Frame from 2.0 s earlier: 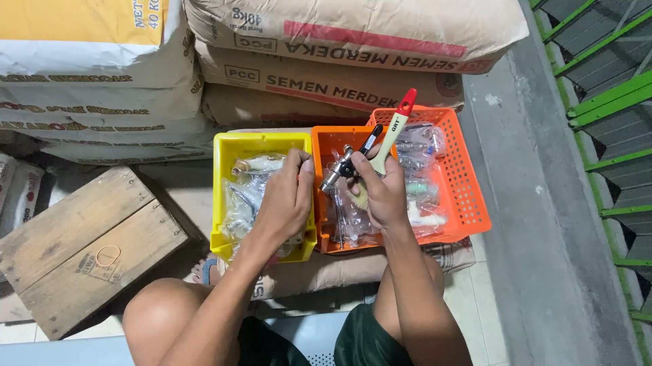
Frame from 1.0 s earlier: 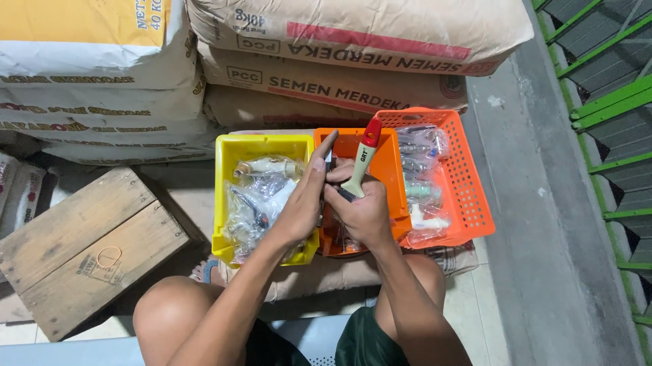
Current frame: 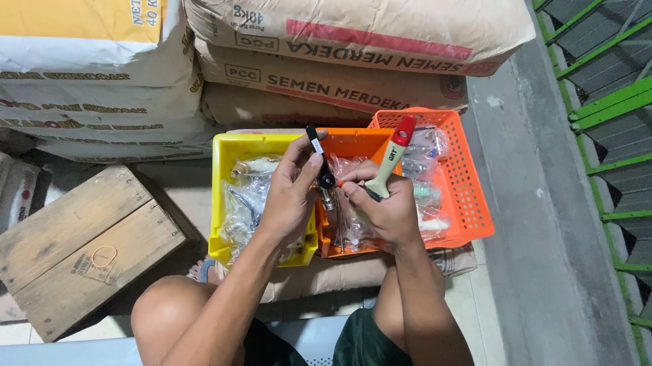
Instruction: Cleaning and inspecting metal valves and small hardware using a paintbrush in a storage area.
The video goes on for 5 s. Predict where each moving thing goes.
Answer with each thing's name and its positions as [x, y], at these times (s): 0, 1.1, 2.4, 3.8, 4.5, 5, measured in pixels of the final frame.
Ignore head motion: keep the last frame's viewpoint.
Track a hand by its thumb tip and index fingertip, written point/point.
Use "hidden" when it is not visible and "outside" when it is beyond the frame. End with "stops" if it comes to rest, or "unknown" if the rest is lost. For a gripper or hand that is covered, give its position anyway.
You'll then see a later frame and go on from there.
metal faucet with black lever: [325, 178] [327, 176] [325, 165] [318, 177] [320, 174] [315, 168]
paintbrush with red-tipped handle: [382, 177] [376, 170] [364, 169] [360, 180] [362, 182] [344, 191]
left hand: [320, 154]/[324, 128] [324, 160]/[328, 130] [323, 161]/[331, 134] [317, 152]/[319, 124] [317, 153]/[321, 126] [301, 153]/[301, 131]
right hand: [342, 185]/[342, 178] [339, 181]/[340, 169] [330, 182]/[336, 169] [324, 179]/[324, 172] [327, 179]/[330, 168] [317, 183]/[314, 176]

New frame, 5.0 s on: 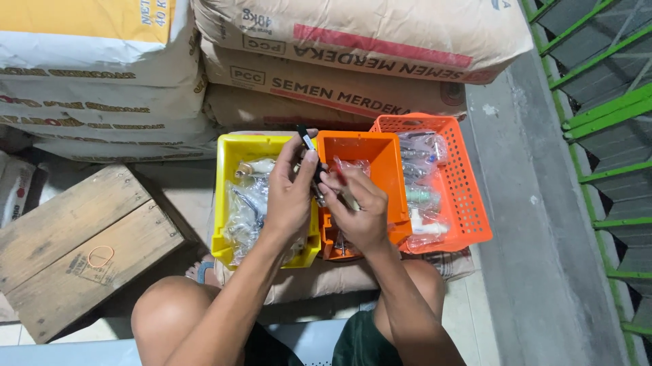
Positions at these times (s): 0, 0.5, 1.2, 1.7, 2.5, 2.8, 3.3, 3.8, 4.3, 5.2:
metal faucet with black lever: [318, 170] [321, 170] [321, 178] [317, 175] [306, 175] [315, 178] [321, 182] [326, 182] [344, 187] [333, 168]
paintbrush with red-tipped handle: [346, 193] [357, 190] [365, 183] [380, 168] [392, 179] [382, 178] [408, 172] [378, 189] [386, 188] [424, 183]
left hand: [305, 155]/[305, 133] [319, 155]/[322, 129] [318, 156]/[318, 132] [305, 153]/[306, 131] [296, 152]/[323, 165] [309, 163]/[330, 159] [326, 162]/[337, 153] [321, 166]/[346, 164] [324, 197]/[349, 148] [331, 171]/[333, 170]
right hand: [320, 185]/[318, 178] [327, 184]/[329, 179] [323, 182]/[328, 171] [351, 174]/[352, 166] [408, 164]/[367, 180] [371, 173]/[366, 147] [394, 162]/[371, 171] [337, 186]/[337, 170] [338, 197]/[339, 184] [450, 170]/[397, 176]

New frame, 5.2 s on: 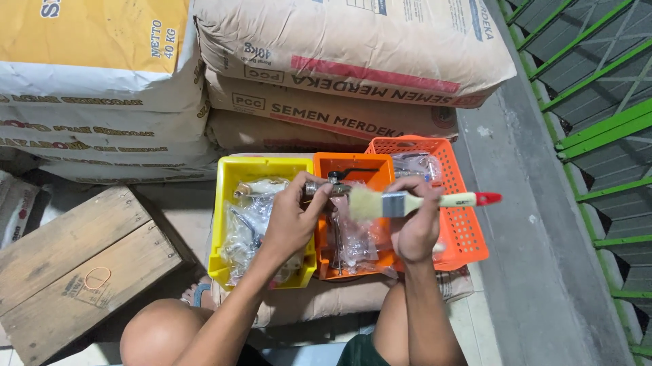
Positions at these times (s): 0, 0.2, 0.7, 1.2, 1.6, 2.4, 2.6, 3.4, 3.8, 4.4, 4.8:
metal faucet with black lever: [330, 188] [326, 183] [279, 159] [370, 208] [407, 234] [391, 190] [388, 211] [365, 183] [433, 184] [412, 233] [396, 231]
paintbrush with red-tipped handle: [418, 202] [402, 202] [291, 215] stops
clear plastic bag: [354, 230] [354, 230] [354, 230] [354, 230] [352, 216] [347, 179] [350, 189] [335, 190] [337, 178] [357, 221] [354, 224]
left hand: [328, 190]/[330, 190] [321, 181]/[324, 185] [269, 159]/[274, 165] [361, 229]/[372, 203] [353, 243]/[358, 231] [343, 197]/[343, 147] [366, 219]/[371, 189] [346, 193]/[352, 170] [332, 196]/[348, 175] [343, 241]/[360, 212] [361, 222]/[378, 196]
right hand: [442, 190]/[392, 195] [402, 187]/[378, 189] [302, 209]/[314, 194] [381, 198]/[375, 182] [416, 203]/[410, 194] [374, 176]/[379, 183] [377, 177]/[376, 183] [332, 185]/[342, 171] [435, 177]/[441, 161] [422, 246]/[400, 224] [391, 246]/[385, 211]

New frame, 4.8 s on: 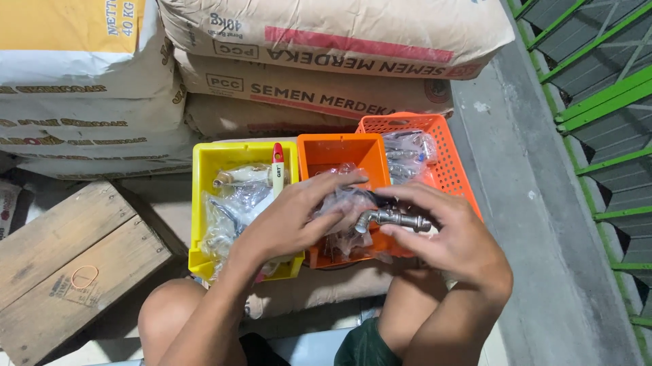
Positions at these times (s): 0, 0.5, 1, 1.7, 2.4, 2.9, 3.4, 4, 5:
metal faucet with black lever: [387, 215] [386, 161] [402, 192] [424, 184] [373, 190] [394, 175] [396, 178] [363, 203] [354, 211]
clear plastic bag: [344, 208] [341, 177] [331, 216] [348, 204] [343, 212] [347, 203] [349, 205] [326, 223] [345, 221]
left hand: [349, 206]/[367, 177] [330, 195]/[340, 176] [343, 208]/[337, 196] [348, 215]/[361, 196] [368, 220]/[362, 210] [360, 226]/[369, 222] [363, 238]/[373, 235] [347, 200]/[344, 192] [360, 208]/[365, 173]
right hand: [383, 230]/[374, 193] [396, 159]/[401, 127] [413, 184]/[412, 143] [447, 167]/[452, 148] [364, 198]/[361, 169] [408, 157]/[410, 150] [417, 151]/[416, 150] [368, 201]/[366, 180] [366, 186]/[358, 185]

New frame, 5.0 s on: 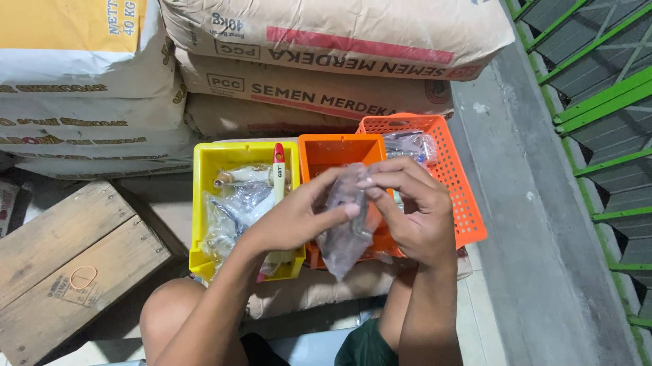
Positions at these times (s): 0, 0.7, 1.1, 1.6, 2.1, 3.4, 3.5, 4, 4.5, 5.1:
metal faucet with black lever: [354, 211] [363, 205] [363, 200] [355, 217] [354, 224] [374, 172] [392, 156] [395, 156] [363, 202] [369, 208]
clear plastic bag: [346, 222] [354, 220] [357, 210] [351, 225] [355, 226] [374, 165] [387, 141] [380, 159] [361, 216] [361, 230]
left hand: [361, 209]/[366, 174] [366, 212]/[378, 186] [361, 213]/[375, 192] [355, 197]/[367, 182] [343, 194]/[352, 201] [354, 185]/[324, 143] [347, 179]/[347, 172] [369, 199]/[362, 224] [354, 187]/[366, 173] [365, 196]/[372, 188]
right hand: [367, 187]/[359, 186] [367, 202]/[374, 196] [365, 201]/[364, 178] [363, 204]/[359, 199] [366, 212]/[364, 208] [400, 178]/[411, 166] [417, 166]/[430, 160] [425, 161]/[440, 158] [373, 205]/[374, 177] [375, 188]/[370, 188]

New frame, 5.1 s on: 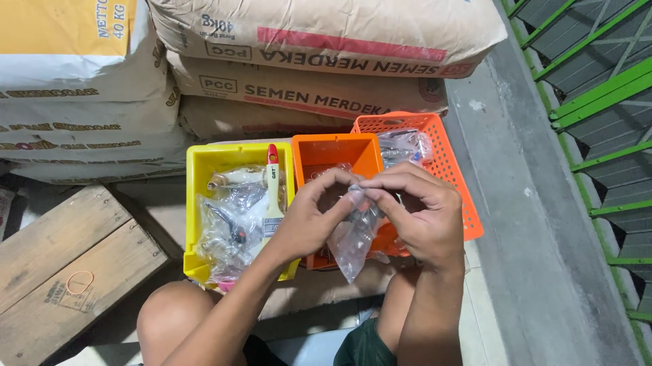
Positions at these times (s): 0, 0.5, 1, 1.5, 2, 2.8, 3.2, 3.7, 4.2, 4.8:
metal faucet with black lever: [361, 207] [327, 185] [333, 180] [331, 176] [338, 187] [327, 197] [331, 200] [337, 184] [337, 186] [324, 185]
clear plastic bag: [354, 229] [330, 193] [333, 196] [330, 193] [337, 205] [323, 208] [326, 212] [333, 193] [334, 193] [321, 188]
left hand: [357, 195]/[364, 187] [299, 158]/[308, 155] [314, 158]/[315, 153] [320, 159]/[317, 156] [331, 167]/[331, 161] [328, 164]/[331, 158] [334, 181]/[341, 171] [347, 208]/[352, 175] [337, 197]/[349, 170] [334, 194]/[345, 165]
right hand: [366, 187]/[361, 187] [351, 168]/[358, 139] [351, 159]/[350, 157] [341, 158]/[337, 146] [350, 154]/[352, 145] [332, 179]/[334, 178] [336, 187]/[356, 148] [344, 181]/[366, 154] [359, 171]/[363, 157] [352, 163]/[348, 165]

